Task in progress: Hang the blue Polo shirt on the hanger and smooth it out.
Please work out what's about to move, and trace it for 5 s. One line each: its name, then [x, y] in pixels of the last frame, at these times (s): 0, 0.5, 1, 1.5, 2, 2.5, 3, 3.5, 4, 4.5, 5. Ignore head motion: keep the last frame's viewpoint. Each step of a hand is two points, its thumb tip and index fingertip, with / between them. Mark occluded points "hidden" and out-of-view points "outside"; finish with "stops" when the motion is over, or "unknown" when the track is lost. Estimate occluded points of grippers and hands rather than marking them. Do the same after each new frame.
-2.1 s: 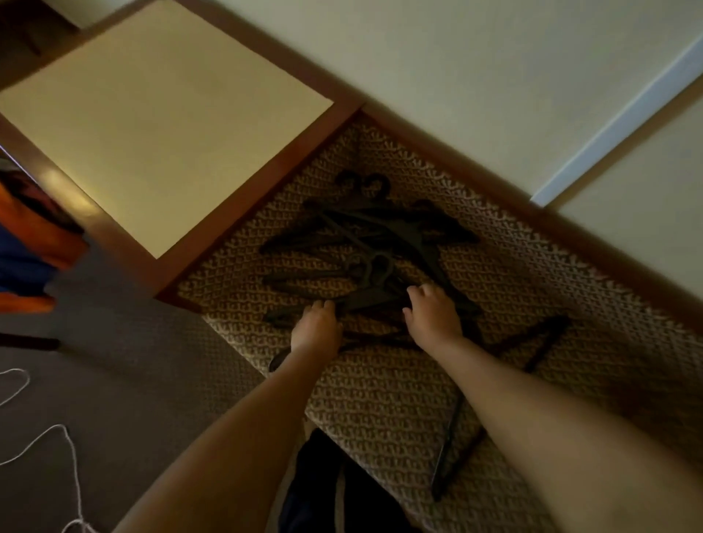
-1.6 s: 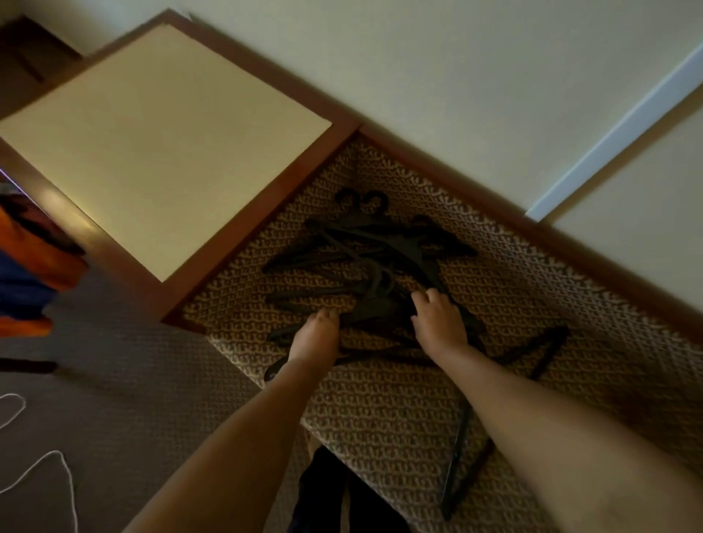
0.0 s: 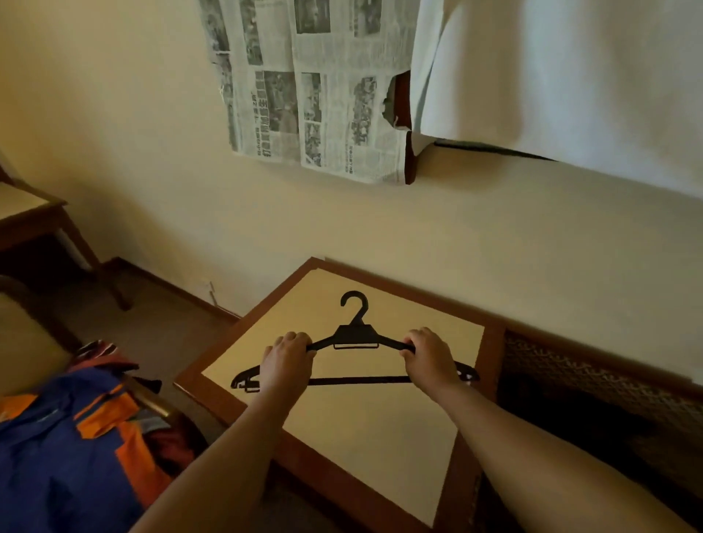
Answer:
black plastic hanger: [356, 341] [373, 311] [386, 316] [387, 314] [387, 310] [390, 301] stops
blue polo shirt with orange collar: [60, 462] [60, 462] [60, 462] [60, 462] [60, 462] [60, 462] [60, 462] [60, 462] [124, 523] outside [94, 525]
left hand: [313, 345]/[312, 343] [336, 294]/[339, 294] [344, 295]/[355, 291] [348, 293]/[358, 288] [347, 290]/[357, 282] [298, 300]/[292, 290] [125, 379]/[117, 381] outside outside outside outside
right hand: [402, 348]/[400, 349] [403, 312]/[403, 312] [410, 315]/[411, 314] [410, 316]/[413, 312] [409, 311]/[414, 308] [316, 292]/[328, 283] [139, 357]/[154, 342] [8, 421]/[32, 405] outside/[0, 402] [9, 406]/[8, 408] outside

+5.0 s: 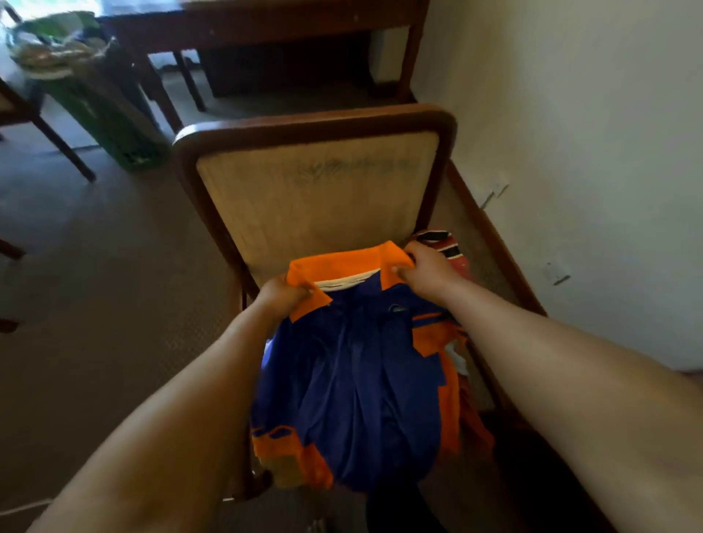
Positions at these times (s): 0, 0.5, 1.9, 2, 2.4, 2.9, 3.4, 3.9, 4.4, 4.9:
blue polo shirt with orange collar: [354, 379] [558, 519] outside outside outside outside outside outside outside outside
left hand: [309, 289]/[306, 281] [595, 357]/[610, 356] outside outside outside outside outside outside outside outside
right hand: [395, 267]/[402, 265] outside unknown

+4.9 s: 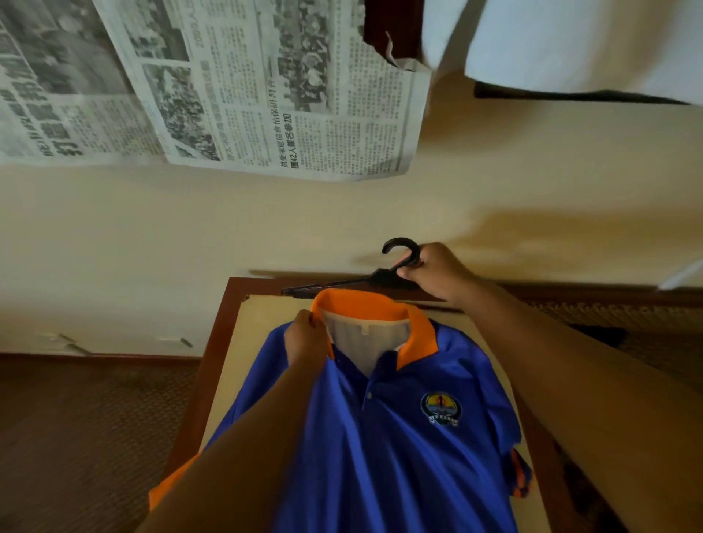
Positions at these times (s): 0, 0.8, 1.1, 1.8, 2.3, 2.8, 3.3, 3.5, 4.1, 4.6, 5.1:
black plastic hanger: [390, 280] [377, 316] [359, 311] [363, 314] [352, 313] [350, 318] [342, 326] [351, 328] [390, 331] [370, 341] [369, 326]
blue polo shirt with orange collar: [373, 445] [366, 446] [363, 439] [357, 457] [353, 456] [353, 456] [365, 459] [374, 455] [424, 472] [406, 465] [381, 452]
left hand: [312, 314]/[316, 324] [314, 306]/[316, 312] [321, 304]/[322, 307] [367, 349]/[370, 346] [345, 345]/[360, 339] [350, 349]/[362, 339] [343, 362]/[357, 348] [359, 368]/[367, 355] [466, 368]/[475, 347] [435, 381]/[441, 370] [357, 352]/[359, 326]
right hand: [399, 269]/[396, 269] [385, 300]/[382, 302] [367, 294]/[368, 296] [354, 365]/[378, 362] [382, 355]/[381, 370] [403, 349]/[398, 361] [454, 359]/[444, 368] [464, 355]/[454, 361] [492, 358]/[482, 365] [499, 348]/[489, 352] [413, 350]/[420, 360]

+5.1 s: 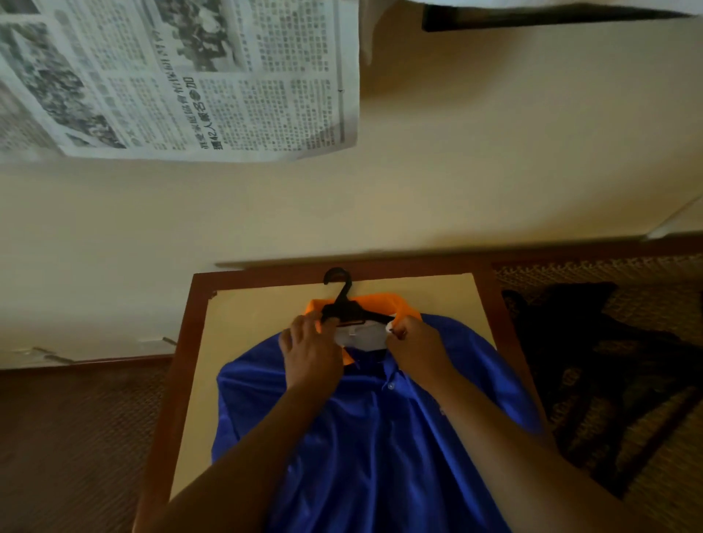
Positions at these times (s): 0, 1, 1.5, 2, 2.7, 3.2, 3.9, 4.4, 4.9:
blue polo shirt with orange collar: [368, 445] [368, 461] [372, 457] [381, 458] [376, 462] [374, 461] [374, 467] stops
left hand: [336, 341]/[335, 313] [308, 340]/[290, 310] [345, 375]/[349, 359] [365, 357]/[366, 355] [358, 370]/[361, 368] [363, 374]/[364, 374] [358, 379]/[362, 375] [357, 378]/[362, 374] [361, 376]/[370, 379]
right hand: [394, 334]/[401, 345] [386, 296]/[383, 286] [381, 364]/[387, 369] [398, 361]/[398, 373] [384, 375]/[392, 369] [387, 375]/[394, 374] [384, 375]/[389, 388] [395, 369]/[397, 383] [374, 373]/[382, 391]

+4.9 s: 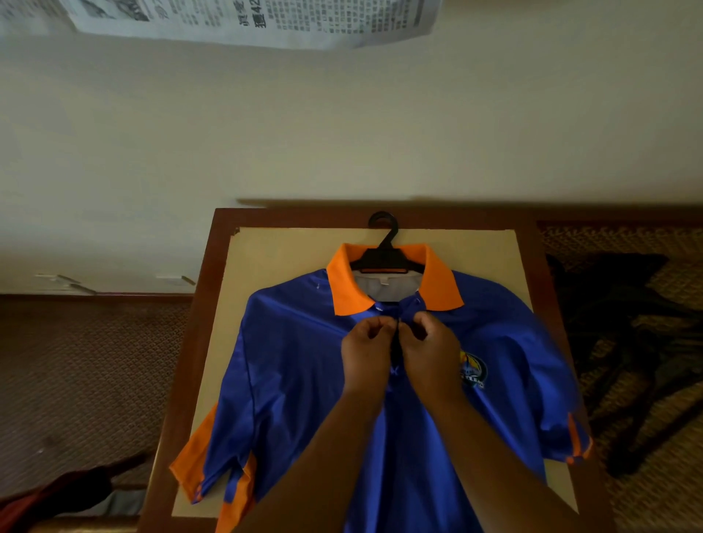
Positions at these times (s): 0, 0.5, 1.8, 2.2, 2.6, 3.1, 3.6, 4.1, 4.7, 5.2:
left hand: [389, 325]/[399, 328] [388, 322]/[396, 331] [392, 327]/[399, 317] [389, 323]/[396, 320] [377, 324]/[381, 313] [384, 302]/[387, 290] [393, 287]/[389, 293] [390, 316]/[390, 313] [392, 319]/[395, 316] [393, 316]/[399, 326]
right hand: [403, 323]/[411, 342] [409, 323]/[402, 331] [400, 320]/[396, 327] [400, 320]/[396, 327] [415, 320]/[407, 328] [407, 309]/[411, 305] [420, 302]/[426, 308] [419, 303]/[420, 311] [401, 315]/[411, 320] [425, 326]/[424, 321]

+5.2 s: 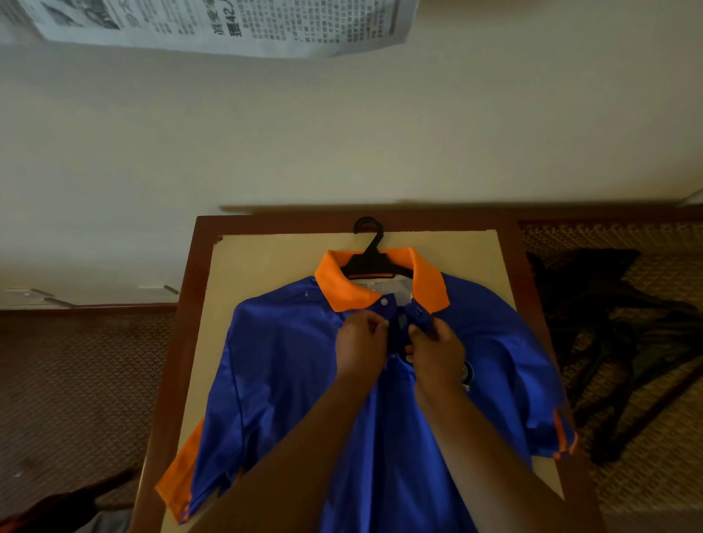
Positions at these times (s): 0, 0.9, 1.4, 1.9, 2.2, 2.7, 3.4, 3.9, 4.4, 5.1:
left hand: [380, 319]/[387, 329] [380, 328]/[388, 336] [374, 329]/[382, 341] [381, 341]/[382, 326] [369, 326]/[376, 336] [367, 314]/[371, 317] [380, 300]/[383, 306] [380, 306]/[388, 310] [376, 306]/[389, 307] [372, 306]/[385, 310]
right hand: [412, 328]/[411, 323] [391, 327]/[393, 343] [395, 339]/[388, 343] [389, 330]/[386, 336] [387, 326]/[388, 335] [390, 304]/[394, 320] [400, 306]/[398, 315] [394, 314]/[397, 317] [394, 310]/[389, 311] [391, 306]/[385, 314]

